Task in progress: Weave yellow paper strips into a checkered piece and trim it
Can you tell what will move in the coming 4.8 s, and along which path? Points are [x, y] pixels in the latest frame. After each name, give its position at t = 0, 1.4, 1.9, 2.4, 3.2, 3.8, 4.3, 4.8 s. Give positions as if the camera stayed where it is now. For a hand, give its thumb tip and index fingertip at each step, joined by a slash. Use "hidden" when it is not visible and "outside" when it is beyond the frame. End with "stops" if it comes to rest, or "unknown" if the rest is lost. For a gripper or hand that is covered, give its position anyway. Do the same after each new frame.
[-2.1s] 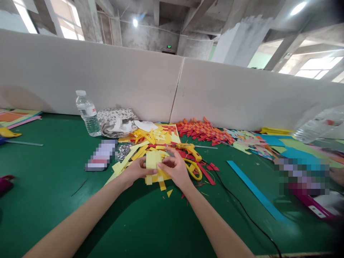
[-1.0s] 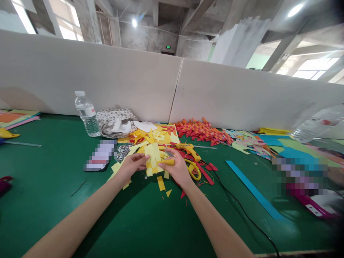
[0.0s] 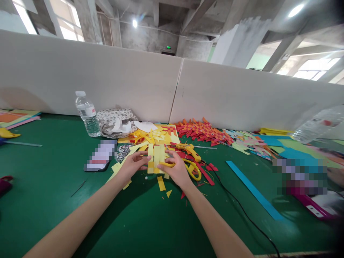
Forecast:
woven yellow checkered paper piece: [156, 161] [163, 171] [162, 171] [161, 169] [151, 162] [152, 170] [152, 164] [153, 165]
left hand: [152, 157]/[149, 154] [158, 177]/[155, 169] [158, 179]/[155, 168] [158, 173]/[154, 169] [155, 166]/[154, 160] [156, 169]/[155, 160] [155, 162]/[151, 156] [155, 164]/[152, 159]
right hand: [158, 166]/[164, 152] [160, 169]/[164, 153] [158, 169]/[163, 153] [163, 166]/[166, 153] [160, 165]/[164, 154] [162, 161]/[166, 152] [163, 159]/[171, 150] [163, 161]/[170, 150]

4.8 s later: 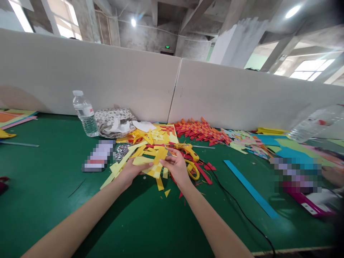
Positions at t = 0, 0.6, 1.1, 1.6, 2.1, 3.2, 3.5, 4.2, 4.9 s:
woven yellow checkered paper piece: [151, 165] [148, 175] [148, 184] [147, 180] [147, 179] [146, 176] [145, 174] [147, 176] [148, 178]
left hand: [153, 163]/[150, 159] [148, 155]/[151, 166] [154, 169]/[148, 171] [152, 162]/[142, 168] [152, 162]/[142, 168] [149, 158]/[142, 164] [148, 158]/[143, 163] [151, 160]/[143, 166] [152, 162]/[139, 168]
right hand: [161, 161]/[168, 149] [158, 168]/[163, 153] [155, 169]/[161, 153] [159, 167]/[158, 153] [160, 167]/[158, 155] [161, 167]/[160, 154] [161, 168]/[159, 156] [163, 168]/[161, 154] [155, 167]/[159, 157]

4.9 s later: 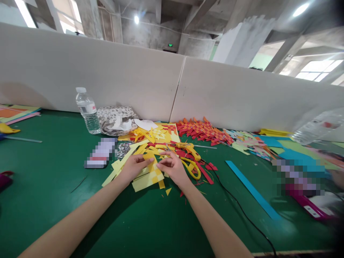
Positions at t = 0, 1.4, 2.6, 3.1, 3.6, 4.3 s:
woven yellow checkered paper piece: [149, 176] [155, 172] [155, 156] [156, 157] [157, 154] [157, 153]
left hand: [154, 160]/[141, 166] [158, 171]/[156, 165] [153, 156]/[155, 159] [152, 155]/[154, 158] [156, 162]/[157, 156] [155, 163]/[153, 157]
right hand: [157, 165]/[161, 156] [158, 163]/[163, 153] [162, 160]/[167, 156] [162, 160]/[167, 156] [164, 157]/[169, 154] [163, 160]/[168, 154]

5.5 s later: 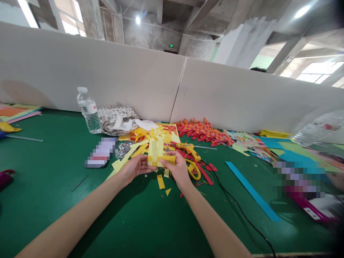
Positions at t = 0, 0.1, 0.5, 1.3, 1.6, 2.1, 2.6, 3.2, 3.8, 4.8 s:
woven yellow checkered paper piece: [156, 155] [156, 155] [157, 155] [149, 163] [150, 162] [147, 156] [125, 148] [134, 151] [152, 162] [161, 170]
folded yellow paper strip: hidden hidden hidden hidden hidden hidden hidden [162, 153] [168, 151] [176, 140]
left hand: [147, 156]/[155, 159] [147, 157]/[155, 159] [148, 157]/[155, 159] [154, 158]/[155, 157] [154, 159]/[154, 157] [152, 159]/[150, 155] [136, 145]/[132, 143] [144, 150]/[140, 147] [156, 167]/[154, 157] [160, 173]/[160, 166]
right hand: [161, 160]/[167, 155] [162, 159]/[167, 155] [164, 158]/[168, 154] [159, 162]/[162, 156] [159, 162]/[162, 156] [164, 156]/[167, 154] [159, 162]/[158, 157] [170, 153]/[170, 152] [176, 150]/[175, 149] [169, 155]/[177, 142]

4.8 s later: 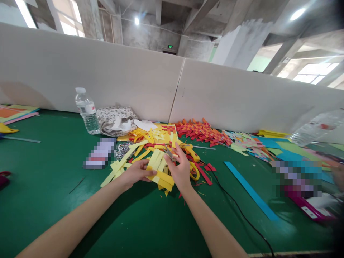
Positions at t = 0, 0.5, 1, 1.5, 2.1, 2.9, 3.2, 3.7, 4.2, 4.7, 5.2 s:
woven yellow checkered paper piece: [160, 171] [160, 178] [160, 184] [160, 183] [157, 170] [159, 166] [159, 167] [159, 167] stops
folded yellow paper strip: [174, 140] [170, 137] [165, 141] [161, 142] [158, 144] [175, 142] [170, 144] [167, 143] stops
left hand: [159, 173]/[158, 166] [158, 179]/[156, 171] [159, 184]/[160, 174] [159, 185]/[159, 175] [152, 170]/[154, 165] [153, 164]/[155, 166] [155, 165]/[155, 166] [153, 166]/[154, 167] [153, 166]/[154, 167] [156, 170]/[156, 167] [155, 170]/[155, 167]
right hand: [168, 156]/[176, 142] [162, 162]/[170, 142] [161, 163]/[166, 145] [160, 166]/[163, 146] [161, 169]/[161, 148] [168, 157]/[177, 142] [161, 160]/[173, 142] [154, 169]/[169, 143] [156, 170]/[166, 144] [161, 162]/[170, 142] [161, 164]/[169, 142]

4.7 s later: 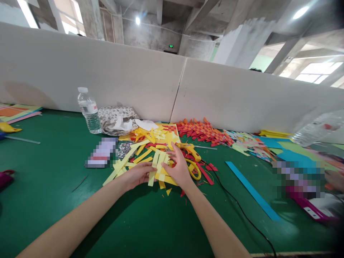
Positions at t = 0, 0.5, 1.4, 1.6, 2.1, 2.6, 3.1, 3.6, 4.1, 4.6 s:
folded yellow paper strip: [170, 143] [168, 143] [157, 144] [157, 145] [168, 148] [163, 162] [152, 160] [154, 159] [155, 158] [158, 165]
left hand: [158, 169]/[158, 167] [157, 170]/[157, 167] [158, 168]/[154, 167] [158, 169]/[156, 167] [159, 170]/[158, 165] [159, 174]/[158, 167] [162, 176]/[156, 173] [164, 176]/[162, 172] [152, 175]/[162, 165] [162, 172]/[161, 172]
right hand: [163, 162]/[172, 141] [163, 164]/[171, 142] [156, 174]/[160, 149] [153, 178]/[158, 150] [174, 152]/[175, 151] [162, 174]/[160, 176] [158, 163]/[157, 164] [161, 163]/[157, 157] [163, 161]/[159, 159] [164, 163]/[161, 158]

